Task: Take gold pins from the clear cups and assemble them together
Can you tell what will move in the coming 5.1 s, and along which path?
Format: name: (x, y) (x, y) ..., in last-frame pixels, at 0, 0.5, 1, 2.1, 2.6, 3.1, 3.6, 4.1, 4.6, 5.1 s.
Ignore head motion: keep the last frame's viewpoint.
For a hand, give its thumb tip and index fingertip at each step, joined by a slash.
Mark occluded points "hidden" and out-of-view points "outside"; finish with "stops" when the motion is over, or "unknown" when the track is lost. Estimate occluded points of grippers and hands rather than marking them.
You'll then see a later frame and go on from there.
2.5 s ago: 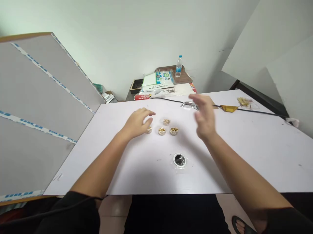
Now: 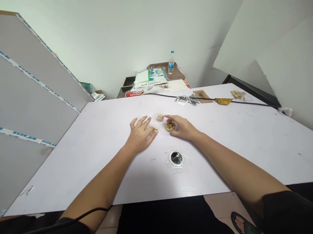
clear cup of gold pins: (170, 125) (171, 125) (171, 126) (175, 123) (181, 128) (177, 131) (174, 132) (174, 132) (174, 132) hidden
clear cup of gold pins: (160, 118) (160, 118) (160, 118) (162, 115) (166, 127) (161, 133) stops
left hand: (155, 133)/(153, 132) (156, 133)/(154, 132) (156, 133)/(154, 132) (161, 115)/(162, 115) (163, 128)/(163, 130) (158, 127)/(161, 129) (159, 128)/(161, 130) (159, 128)/(161, 130) (160, 123)/(161, 127) (160, 128)/(156, 131)
right hand: (172, 131)/(164, 117) (170, 130)/(168, 116) (169, 132)/(168, 116) (172, 130)/(170, 114) (179, 136)/(175, 122) (174, 138)/(170, 119) (176, 131)/(172, 130) (177, 129)/(174, 130) (176, 118)/(175, 120) (166, 122)/(166, 130)

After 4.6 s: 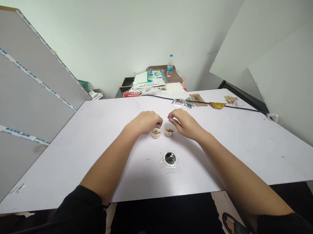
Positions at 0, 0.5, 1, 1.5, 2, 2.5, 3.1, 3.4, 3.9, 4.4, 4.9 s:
small gold pin: hidden (161, 126) (160, 132) (158, 133) stops
left hand: (155, 125)/(157, 128) (155, 129)/(152, 132) (153, 130)/(148, 134) (156, 133)/(153, 135) (156, 135)/(156, 135) (157, 134)/(155, 141) stops
right hand: (171, 119)/(170, 122) (161, 123)/(160, 131) (160, 130)/(160, 136) (157, 132)/(159, 137) (158, 133)/(159, 138) (158, 134)/(161, 142) stops

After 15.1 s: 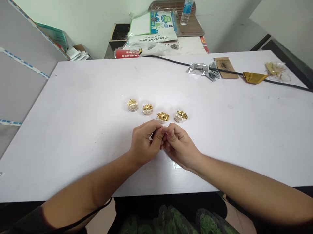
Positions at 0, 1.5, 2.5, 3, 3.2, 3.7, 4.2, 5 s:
small gold pin: (166, 131) (159, 126) (161, 124) (163, 124) (163, 126) (165, 125) (166, 127) (166, 128)
left hand: (166, 129)/(163, 137) (157, 121)/(156, 130) (158, 121)/(157, 130) (161, 123)/(158, 135) (162, 123)/(159, 136) (165, 124)/(162, 139) (167, 125)/(164, 140) (168, 125)/(164, 139)
right hand: (171, 128)/(168, 140) (167, 129)/(173, 129) (166, 134)/(171, 135) (164, 131)/(168, 131) (166, 129)/(163, 129) (167, 128)/(166, 125) (168, 128)/(168, 124) (167, 128)/(168, 123)

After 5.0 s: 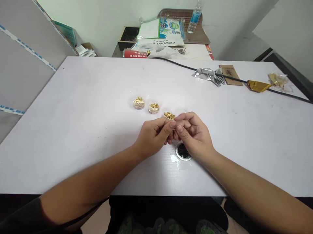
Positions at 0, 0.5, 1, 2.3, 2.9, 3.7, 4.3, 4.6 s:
right hand: (177, 125)/(177, 121) (177, 127)/(178, 127) (176, 126)/(179, 131) stops

